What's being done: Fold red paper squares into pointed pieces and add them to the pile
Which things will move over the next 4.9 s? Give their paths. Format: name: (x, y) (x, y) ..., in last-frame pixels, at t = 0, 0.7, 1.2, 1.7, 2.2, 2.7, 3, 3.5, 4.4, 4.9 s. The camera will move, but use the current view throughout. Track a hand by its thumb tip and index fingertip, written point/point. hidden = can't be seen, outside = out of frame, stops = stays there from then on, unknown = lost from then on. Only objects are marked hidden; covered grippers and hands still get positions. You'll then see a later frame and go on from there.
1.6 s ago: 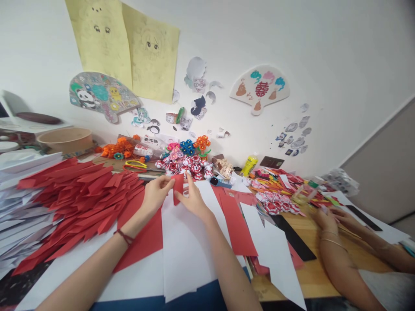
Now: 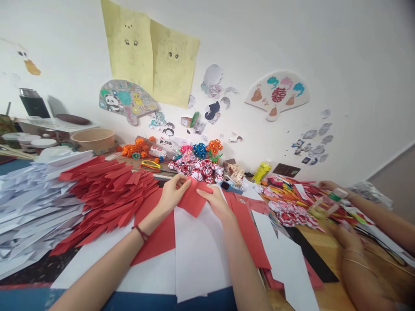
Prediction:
red paper piece: (193, 197) (196, 191) (196, 196) (193, 205) (193, 206) (193, 206) (193, 207) (193, 209) (191, 205) (192, 205)
left hand: (190, 181)/(189, 182) (190, 181)/(189, 181) (192, 184)/(190, 183) (193, 187)/(194, 189) (194, 187)/(195, 189) (196, 186)/(195, 188) (196, 187)/(195, 189) (196, 188)/(196, 191) (193, 187)/(192, 187) (193, 186)/(192, 187)

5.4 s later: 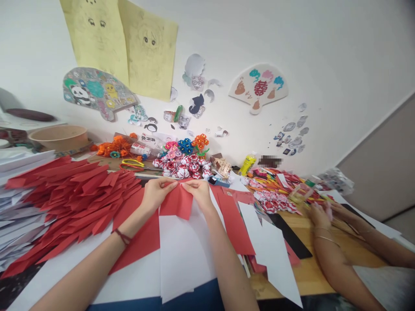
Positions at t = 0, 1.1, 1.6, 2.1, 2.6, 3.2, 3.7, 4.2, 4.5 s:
red paper piece: (177, 200) (177, 196) (178, 195) (178, 194) (178, 193) (178, 191) (178, 187) (177, 185) (175, 185)

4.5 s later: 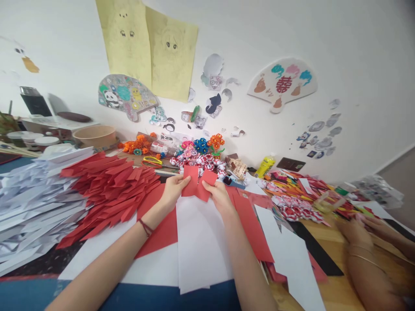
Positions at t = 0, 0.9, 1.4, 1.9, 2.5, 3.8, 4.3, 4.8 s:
red paper piece: hidden (208, 178) (209, 178) (210, 178) (207, 178) (199, 187) stops
left hand: (193, 177)/(194, 180) (195, 178)/(195, 180) (197, 181)/(196, 180) (198, 181)/(197, 179) (193, 178)/(193, 180) (191, 185)/(190, 187) stops
right hand: (203, 182)/(202, 181) (202, 182)/(201, 181) (201, 183)/(201, 181) (202, 183)/(203, 179) (205, 179)/(200, 183) (198, 190)/(202, 197) (199, 189)/(202, 194) (199, 187)/(201, 193)

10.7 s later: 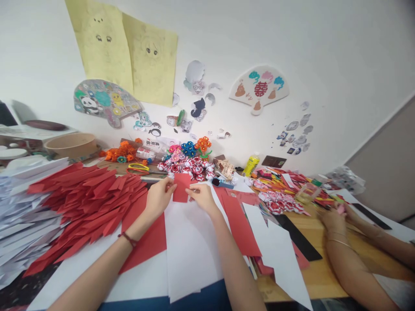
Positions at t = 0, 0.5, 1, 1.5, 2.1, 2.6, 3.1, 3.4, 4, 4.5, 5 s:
red paper piece: (182, 187) (175, 180) (175, 178) (182, 183) (180, 186) (181, 185) (174, 183) (178, 189) (175, 188) (181, 188) (185, 184)
red paper piece: (183, 188) (186, 185) (186, 184) (184, 184) (182, 187) (183, 187) (187, 184) (180, 190) (180, 206) stops
left hand: (175, 185)/(174, 186) (169, 179)/(168, 180) (170, 177)/(169, 177) (179, 183)/(177, 184) (177, 183)/(175, 188) (176, 183)/(176, 185) (170, 178)/(170, 180) (175, 184)/(174, 186) (173, 183)/(173, 184) (174, 185)/(177, 182) (182, 191)/(186, 183)
right hand: (186, 189)/(187, 194) (190, 186)/(189, 190) (190, 185)/(188, 187) (187, 185)/(188, 186) (186, 187)/(185, 186) (185, 187)/(185, 192) (189, 185)/(193, 193) (185, 189)/(185, 196) (189, 189)/(192, 193) (181, 189)/(183, 192) (187, 182)/(180, 185)

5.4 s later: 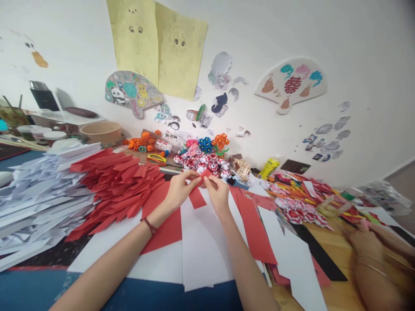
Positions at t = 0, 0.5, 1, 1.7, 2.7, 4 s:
red paper piece: (204, 179) (204, 181) (199, 184) (199, 185) (199, 195) (202, 191)
left hand: (200, 179)/(201, 177) (202, 178)/(201, 178) (200, 176)/(200, 177) (201, 177)/(200, 178) (200, 178)/(198, 183) (203, 182)/(200, 189)
right hand: (205, 178)/(203, 181) (206, 178)/(206, 181) (202, 181)/(202, 185) (201, 182)/(202, 186) (202, 185)/(204, 190) (207, 181)/(208, 187)

